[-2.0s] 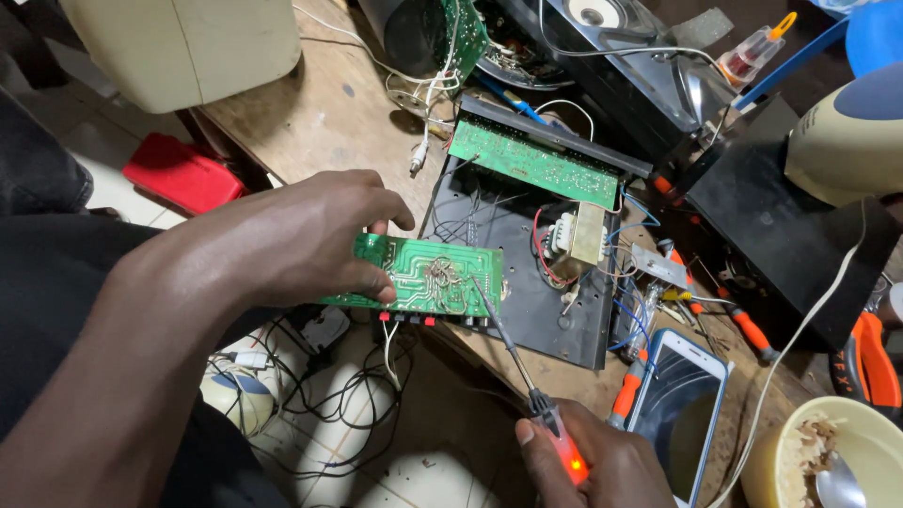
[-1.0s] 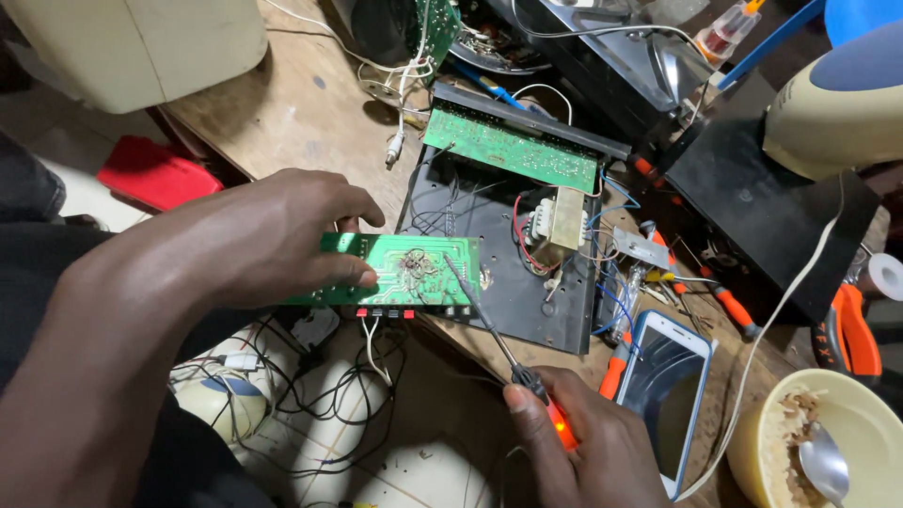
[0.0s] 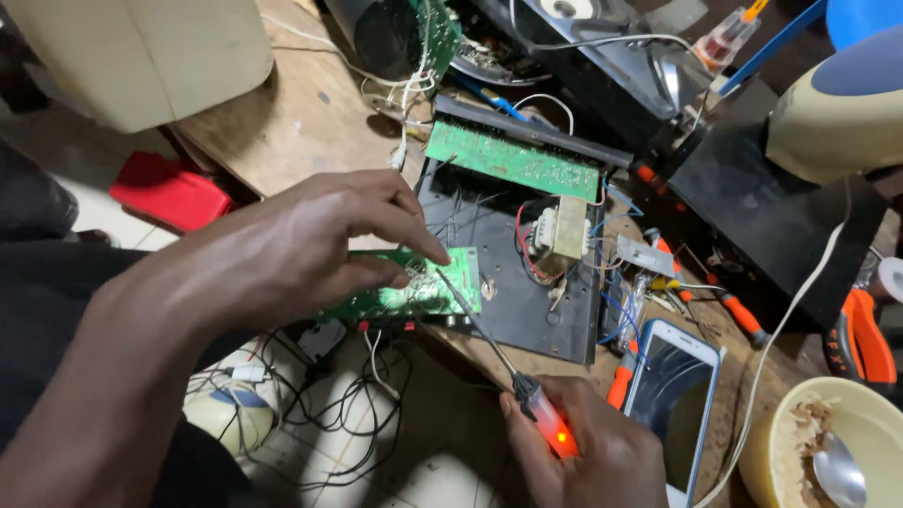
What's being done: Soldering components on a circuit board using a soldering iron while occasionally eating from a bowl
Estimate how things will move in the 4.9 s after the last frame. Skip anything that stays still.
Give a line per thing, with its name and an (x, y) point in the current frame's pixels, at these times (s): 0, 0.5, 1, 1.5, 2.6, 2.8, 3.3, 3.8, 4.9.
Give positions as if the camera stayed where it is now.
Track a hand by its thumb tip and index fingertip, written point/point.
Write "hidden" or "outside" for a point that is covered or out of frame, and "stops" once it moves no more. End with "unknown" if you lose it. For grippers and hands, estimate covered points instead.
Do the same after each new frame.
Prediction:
green circuit board with red and black terminals: (384, 294) (385, 293) (387, 291) (379, 282) (385, 272) stops
soldering iron with glowing orange handle: (531, 395) (533, 389) (532, 390) (534, 389) (508, 403) (507, 405) (502, 410) (507, 408) (517, 411)
left hand: (409, 283)/(442, 261) (416, 283)/(448, 272) (422, 285)/(451, 266) (383, 207)/(361, 205) (358, 319)/(373, 236) (366, 324)/(392, 235) stops
right hand: (512, 400)/(533, 392) (515, 398)/(534, 386) (515, 399)/(534, 386) (508, 404)/(547, 389) (495, 397)/(532, 404) (483, 397)/(520, 405) (478, 395)/(517, 409) (493, 401)/(529, 419) (502, 430)/(531, 441)

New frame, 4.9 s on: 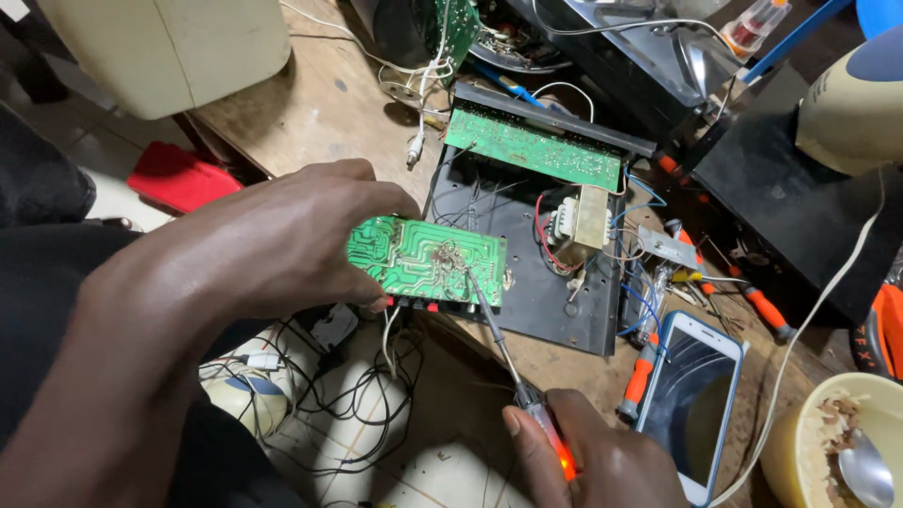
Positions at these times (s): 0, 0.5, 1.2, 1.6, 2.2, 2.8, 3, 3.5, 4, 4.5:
left hand: (377, 309)/(408, 219) (375, 307)/(409, 223) (375, 305)/(410, 230) (376, 306)/(413, 216) (374, 299)/(407, 234) stops
right hand: (514, 419)/(544, 431) (519, 401)/(544, 419) (540, 413)/(555, 436) (532, 403)/(549, 431) (532, 413)/(548, 442) (532, 407)/(548, 442) (530, 409)/(546, 443) (528, 408)/(544, 435) (512, 417)/(525, 426) (517, 418)/(544, 454)

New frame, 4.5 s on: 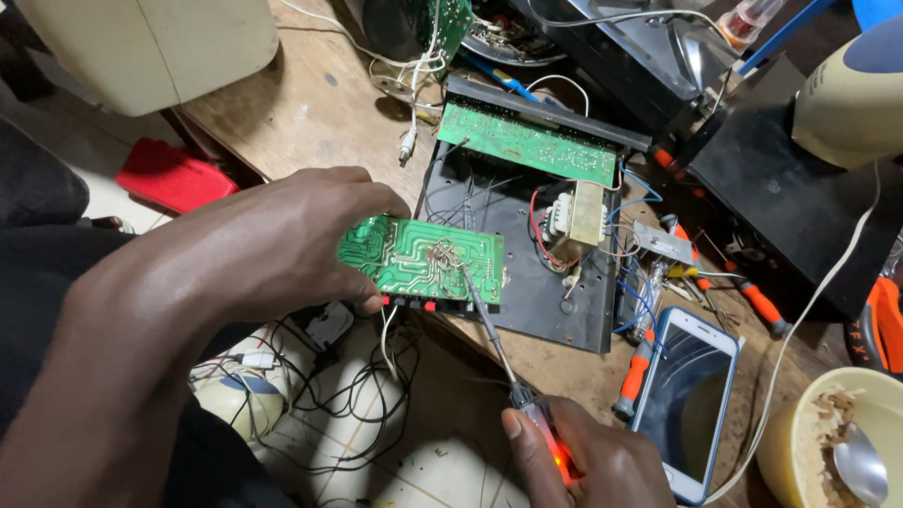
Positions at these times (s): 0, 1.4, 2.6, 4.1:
left hand: (369, 297)/(396, 231) (356, 323)/(394, 224) (360, 317)/(390, 239) (365, 311)/(382, 249)
right hand: (513, 420)/(540, 456) (523, 416)/(543, 449) (520, 419)/(534, 438) (527, 412)/(535, 430)

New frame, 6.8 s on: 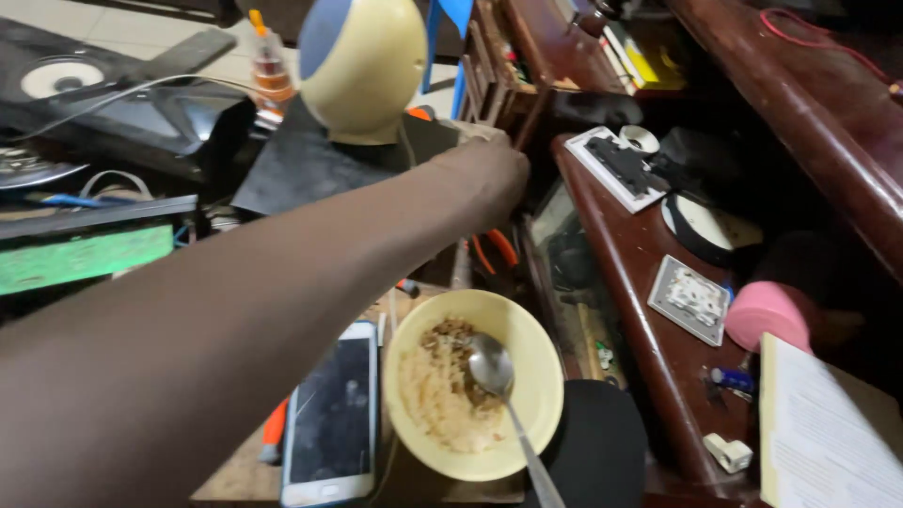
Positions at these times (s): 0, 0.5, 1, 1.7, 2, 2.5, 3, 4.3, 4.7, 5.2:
soldering iron with glowing orange handle: hidden hidden hidden outside outside outside outside outside (44, 505) outside
white spool of solder wire: (484, 135) (542, 147) outside outside outside outside outside outside outside outside
left hand: (497, 198)/(501, 192) (530, 160)/(537, 118) outside outside outside outside outside outside outside outside

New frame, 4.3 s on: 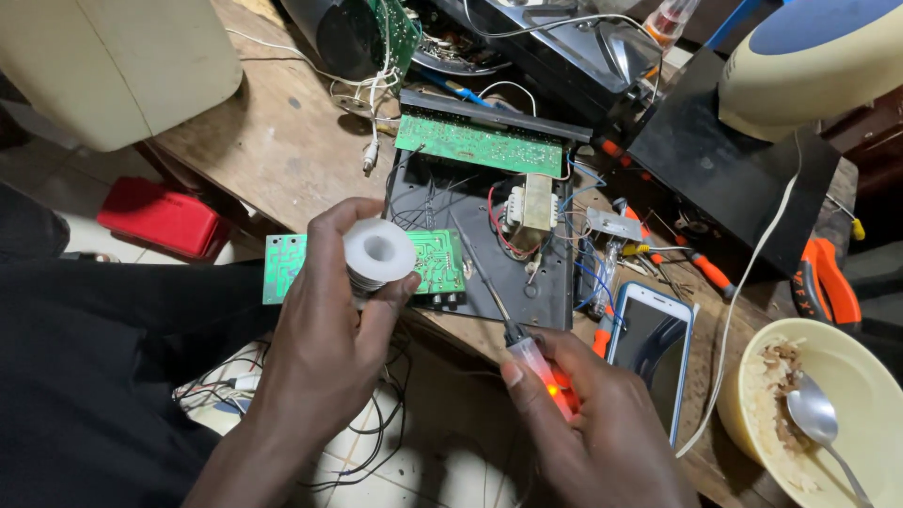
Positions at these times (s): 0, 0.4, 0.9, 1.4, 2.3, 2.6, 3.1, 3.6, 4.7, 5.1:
soldering iron with glowing orange handle: (519, 341) (551, 324) (563, 332) (550, 310) (507, 340) (513, 352) stops
white spool of solder wire: (377, 260) (422, 320) (394, 336) (374, 307) (401, 300) (402, 300) (405, 299) stops
left hand: (403, 285)/(378, 212) (460, 359)/(439, 281) (456, 380)/(421, 310) (422, 323)/(400, 292) (408, 290)/(401, 272) (406, 281)/(399, 266) (407, 282)/(402, 269) (408, 286)/(405, 267) (413, 290)/(408, 261) (417, 300)/(398, 248)
right hand: (513, 365)/(510, 349) (475, 344)/(496, 335) (482, 345)/(524, 349) (479, 328)/(509, 326) (504, 363)/(508, 334) (509, 373)/(512, 360) (510, 380)/(512, 363) (506, 380)/(509, 367) (506, 385)/(518, 368) (507, 379)/(518, 369)

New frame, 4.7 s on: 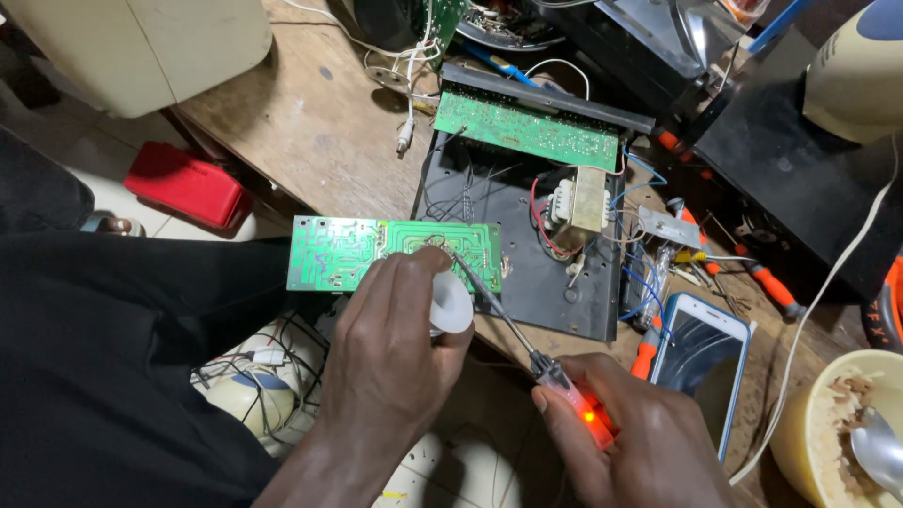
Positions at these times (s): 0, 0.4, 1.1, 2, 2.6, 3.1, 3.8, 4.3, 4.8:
soldering iron with glowing orange handle: (546, 370) (550, 370) (555, 368) (565, 364) (571, 358) (570, 363) stops
white spool of solder wire: (447, 303) (446, 300) (457, 309) (457, 306) (449, 302) (445, 300) (441, 298) (438, 293) (432, 294)
left hand: (451, 294)/(449, 264) (453, 303)/(439, 248) (457, 301)/(451, 247) (453, 297)/(452, 245) (452, 300)/(442, 246) (459, 306)/(434, 245) (455, 299)/(433, 241) (463, 304)/(428, 241) (459, 305)/(422, 242)
right hand: (544, 401)/(556, 382) (545, 395)/(556, 383) (550, 399)/(563, 376) (568, 398)/(573, 353) (580, 396)/(581, 335) (582, 399)/(583, 350) (571, 401)/(574, 359) (578, 400)/(581, 343) (581, 399)/(585, 346)

